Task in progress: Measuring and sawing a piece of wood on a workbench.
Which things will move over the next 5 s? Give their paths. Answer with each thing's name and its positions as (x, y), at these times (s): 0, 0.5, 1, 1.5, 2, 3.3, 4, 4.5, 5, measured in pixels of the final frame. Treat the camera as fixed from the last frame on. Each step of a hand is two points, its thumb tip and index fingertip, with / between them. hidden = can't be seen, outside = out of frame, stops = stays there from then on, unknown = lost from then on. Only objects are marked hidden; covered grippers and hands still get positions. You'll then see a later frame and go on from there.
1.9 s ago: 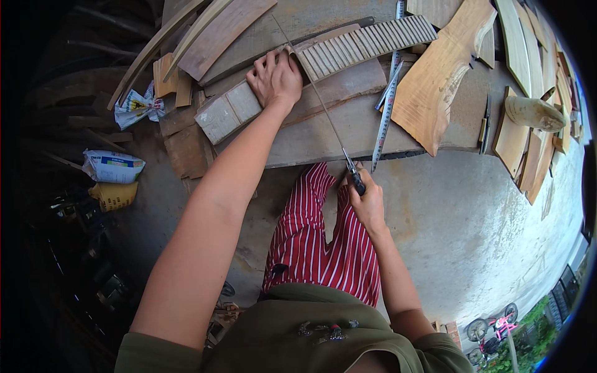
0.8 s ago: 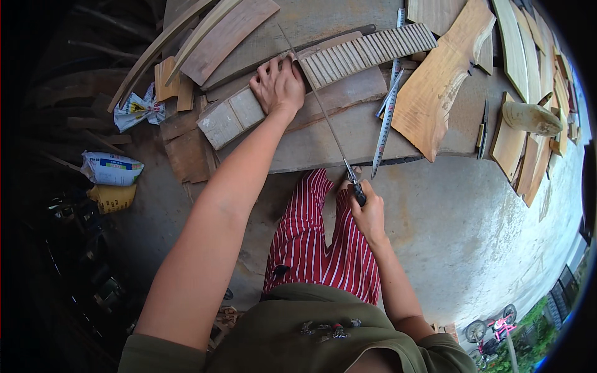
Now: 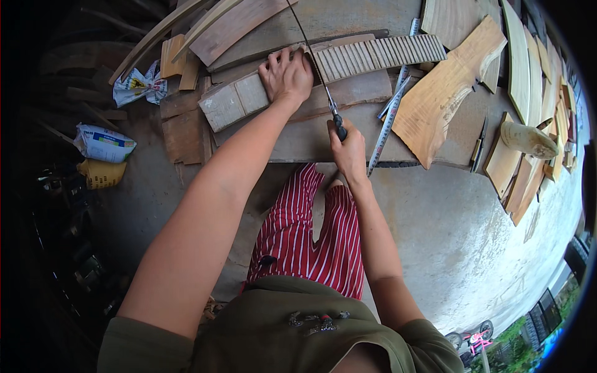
hand saw with black handle: (312, 57) (317, 73) (320, 85) (323, 95) (326, 105) (319, 112) (311, 96) stops
right hand: (330, 133)/(337, 139) (334, 142)/(341, 147) (337, 150)/(343, 153) (337, 159)/(343, 162) (342, 170)/(346, 172) (337, 183)/(344, 183) (333, 170)/(339, 170) (333, 170)/(340, 169) (333, 163)/(341, 165)

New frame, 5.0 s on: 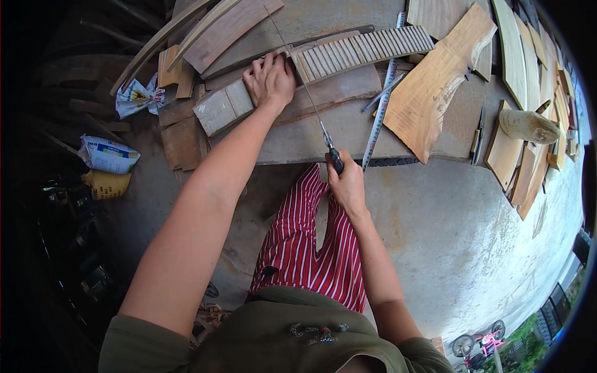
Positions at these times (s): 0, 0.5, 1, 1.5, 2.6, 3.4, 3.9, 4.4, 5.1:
hand saw with black handle: (309, 94) (307, 94) (315, 124) (312, 120) (316, 113) (307, 103) (305, 95) (303, 92) (312, 104)
right hand: (331, 164)/(339, 165) (327, 165)/(334, 166) (332, 192)/(337, 192) (331, 187)/(335, 186) (334, 178)/(339, 179) (328, 171)/(335, 172) (325, 165)/(332, 167) (329, 162)/(334, 163) (329, 170)/(335, 173)

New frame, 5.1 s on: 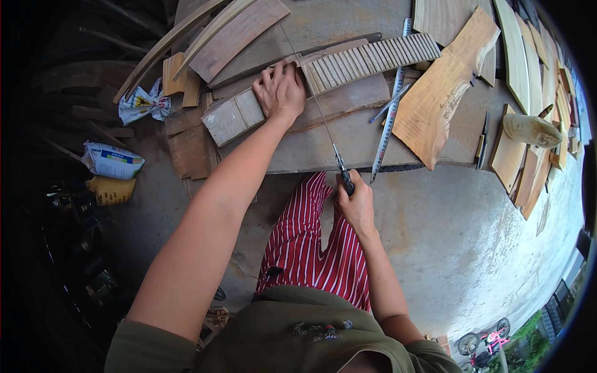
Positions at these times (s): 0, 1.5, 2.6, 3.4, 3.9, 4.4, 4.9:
hand saw with black handle: (321, 113) (320, 120) (313, 93) (315, 107) (315, 103) (315, 102) (312, 100)
right hand: (339, 178)/(344, 180) (338, 188)/(344, 189) (332, 160)/(339, 162) (334, 171)/(341, 173) (333, 169)/(339, 170) stops

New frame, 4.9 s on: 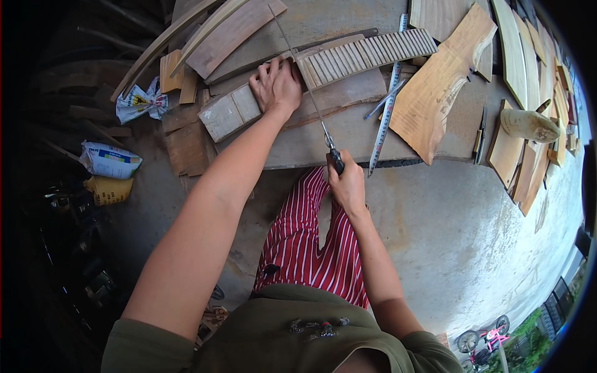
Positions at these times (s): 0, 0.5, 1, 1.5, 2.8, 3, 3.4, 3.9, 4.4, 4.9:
hand saw with black handle: (311, 94) (310, 89) (308, 81) (311, 90) (321, 101) (312, 74) (318, 113) (315, 105) stops
right hand: (331, 162)/(338, 163) (330, 157)/(336, 159) (330, 153)/(337, 153) (333, 160)/(340, 161) (340, 166)/(346, 167) (331, 142)/(338, 144) (339, 178)/(344, 178) (334, 168)/(341, 168) stops

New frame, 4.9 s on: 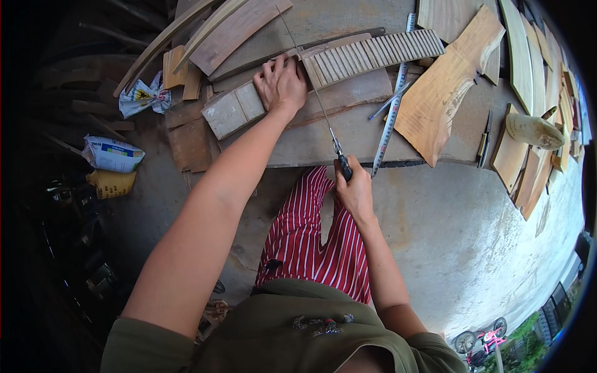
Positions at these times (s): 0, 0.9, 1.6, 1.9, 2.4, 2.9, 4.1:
hand saw with black handle: (320, 100) (320, 99) (319, 92) (315, 91) (313, 79) (321, 103) (319, 92)
right hand: (337, 164)/(343, 165) (335, 163)/(342, 163) (336, 158)/(342, 160) (335, 158)/(341, 159) (333, 149)/(340, 151) (338, 168)/(346, 170) (337, 158)/(345, 159)

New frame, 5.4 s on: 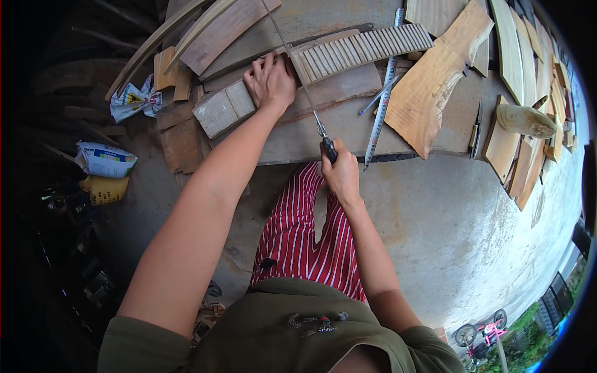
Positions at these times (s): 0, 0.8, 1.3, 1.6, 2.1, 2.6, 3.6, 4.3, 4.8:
hand saw with black handle: (303, 84) (305, 74) (308, 80) (308, 95) (306, 91) (305, 83) (299, 63) (313, 103) (309, 94)
right hand: (325, 152)/(332, 152) (326, 144)/(332, 144) (326, 145)/(332, 147) (329, 161)/(337, 162) (329, 158)/(336, 158) (325, 152)/(333, 152) (321, 134)/(328, 136) (330, 168)/(338, 169) (329, 161)/(336, 162)

